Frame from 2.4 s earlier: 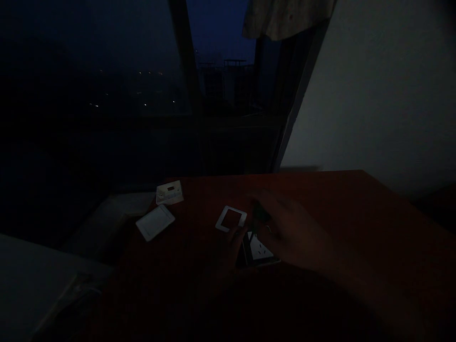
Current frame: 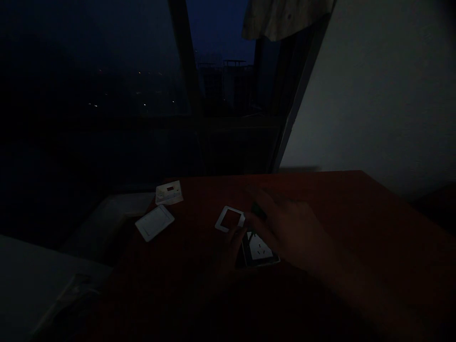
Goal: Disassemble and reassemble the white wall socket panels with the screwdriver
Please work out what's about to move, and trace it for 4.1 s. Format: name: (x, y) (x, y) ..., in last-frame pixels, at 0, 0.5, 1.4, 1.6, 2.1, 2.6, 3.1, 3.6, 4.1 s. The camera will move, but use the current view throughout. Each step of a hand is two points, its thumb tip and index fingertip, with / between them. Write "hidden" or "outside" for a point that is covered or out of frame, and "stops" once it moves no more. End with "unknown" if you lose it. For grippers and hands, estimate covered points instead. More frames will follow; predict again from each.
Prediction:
green-handled screwdriver: (255, 218) (251, 218) (266, 215) (269, 207) (279, 213) (281, 220) (286, 226) (277, 232) (276, 234)
white socket cover frame: (230, 219) (230, 219) (230, 219) (231, 220) (228, 224) (258, 229) (270, 240) (265, 246) (266, 245)
left hand: (256, 271)/(247, 225) (258, 270)/(248, 227) (257, 274)/(247, 227) (234, 241)/(232, 220) (223, 236)/(227, 234) (243, 244)/(246, 244) (257, 262)/(256, 233) (257, 268)/(253, 235) (260, 266)/(255, 232)
right hand: (250, 218)/(245, 191) (246, 220)/(240, 200) (268, 197)/(277, 195) (288, 199)/(293, 206) (280, 222)/(278, 222) (272, 224)/(269, 234) (275, 234)/(273, 240) (272, 240)/(271, 234) (273, 242)/(268, 226)

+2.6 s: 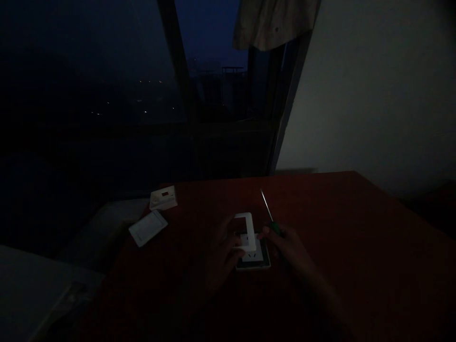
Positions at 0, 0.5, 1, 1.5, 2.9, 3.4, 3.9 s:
green-handled screwdriver: (273, 223) (277, 229) (270, 235) (269, 237) (267, 236) (305, 215) (321, 207)
white socket cover frame: (243, 232) (253, 243) (252, 249) (253, 248) (250, 245) (286, 220) (303, 213)
white wall socket with box: (252, 252) (252, 252) (252, 250) (253, 249) (249, 246) (286, 221) (303, 214)
left hand: (236, 248)/(238, 247) (249, 266)/(248, 237) (251, 272)/(246, 239) (253, 271)/(248, 236) (244, 269)/(233, 227) (288, 242)/(272, 205) (306, 232)/(290, 201)
right hand: (264, 227)/(262, 237) (266, 237)/(265, 244) (265, 244)/(264, 238) (266, 245)/(261, 229) (262, 239)/(260, 241) (298, 219)/(298, 225) (314, 211)/(315, 218)

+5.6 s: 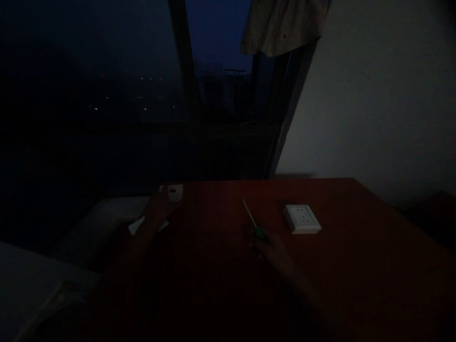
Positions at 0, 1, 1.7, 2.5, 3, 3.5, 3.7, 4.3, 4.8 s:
green-handled screwdriver: (256, 229) (263, 229) (268, 225) (268, 226) (267, 226) (270, 247) (266, 283) (266, 302) (265, 305)
open white mounting box: (171, 194) (250, 248) (254, 247) (254, 246) (256, 244) stops
white switch cover frame: (146, 225) (146, 225) (146, 225) (152, 225) (167, 222) (222, 253) stops
dark grey switch base: hidden hidden hidden (152, 227) (167, 224) (222, 255) stops
left hand: (182, 199)/(171, 187) (245, 267)/(241, 228) (244, 260)/(235, 221) (162, 229)/(158, 209) (178, 226)/(172, 206) (225, 269)/(226, 235) (226, 267)/(222, 233) stops
right hand: (252, 237)/(249, 236) (263, 237)/(260, 236) (267, 231)/(264, 229) (266, 233)/(266, 230) (268, 233)/(266, 229) (276, 262)/(270, 247) (279, 303)/(271, 278) (276, 328)/(268, 302) (277, 334)/(268, 308)

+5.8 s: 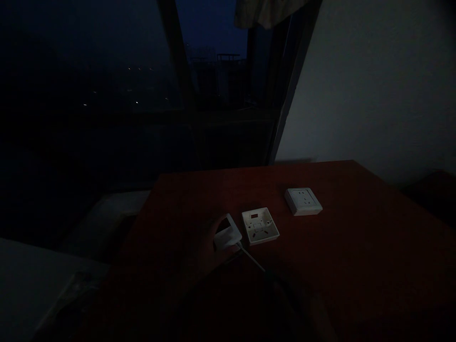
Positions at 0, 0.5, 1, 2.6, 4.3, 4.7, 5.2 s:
green-handled screwdriver: (266, 273) (269, 269) (269, 271) (276, 254) (273, 252) (275, 258) (268, 254)
white switch cover frame: (226, 233) (208, 212) (215, 213) stops
white switch rocker: (230, 238) (231, 240) (231, 240) (233, 245) (234, 246) (216, 216) (218, 215)
left hand: (233, 246)/(226, 216) (210, 223)/(214, 198) (212, 221)/(223, 200) (230, 267)/(229, 228) (235, 264)/(234, 232) (222, 221)/(216, 208) (225, 259)/(223, 228)
right hand: (276, 284)/(269, 271) (278, 282)/(271, 271) (278, 281)/(272, 272) (289, 266)/(276, 252) (280, 251)/(276, 258) (284, 261)/(275, 264) (279, 260)/(264, 254)

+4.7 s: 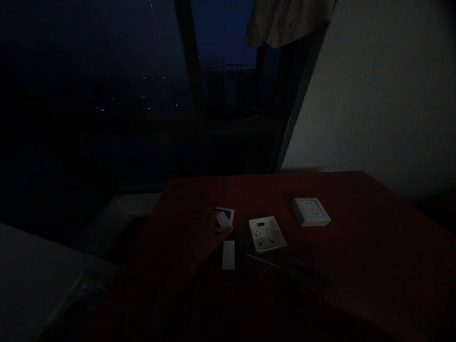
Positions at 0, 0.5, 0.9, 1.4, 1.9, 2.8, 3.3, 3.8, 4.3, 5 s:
green-handled screwdriver: (283, 268) (276, 264) (271, 263) (269, 262) (269, 268) (288, 262) (291, 227) (280, 235) stops
open white mounting box: (267, 235) (267, 235) (267, 235) (267, 235) (267, 235) (267, 235) (267, 235) (260, 240) stops
dark grey switch base: (235, 256) (234, 256) (235, 257) (234, 256) (233, 253) (233, 252) (235, 255) (230, 248) (256, 242) (257, 243)
white switch rocker: (229, 255) (227, 254) (229, 256) (229, 255) (227, 254) (216, 216) (214, 220) stops
left hand: (229, 227)/(224, 214) (231, 266)/(230, 234) (233, 271)/(234, 238) (232, 271)/(234, 237) (229, 269)/(234, 237) (219, 232)/(226, 214) (234, 274)/(237, 237) (233, 265)/(230, 230) (260, 259)/(257, 226) (263, 261)/(260, 229)
right hand: (291, 271)/(282, 275) (287, 270)/(271, 263) (285, 278)/(272, 271) (274, 261)/(269, 268) (275, 267)/(273, 278) (298, 269)/(289, 265) (286, 233)/(285, 232) (278, 244)/(274, 243) (276, 248)/(274, 251) (276, 246)/(274, 251)

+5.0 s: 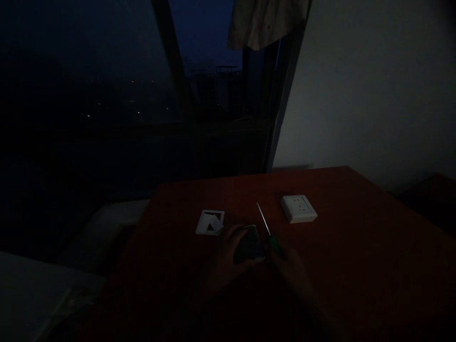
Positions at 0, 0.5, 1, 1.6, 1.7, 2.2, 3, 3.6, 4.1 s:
left hand: (254, 263)/(250, 230) (252, 260)/(250, 230) (250, 260)/(249, 231) (252, 261)/(250, 231) (252, 261)/(250, 231) (252, 261)/(250, 231) (178, 243)/(185, 235) (186, 242)/(194, 239) (232, 241)/(237, 239)

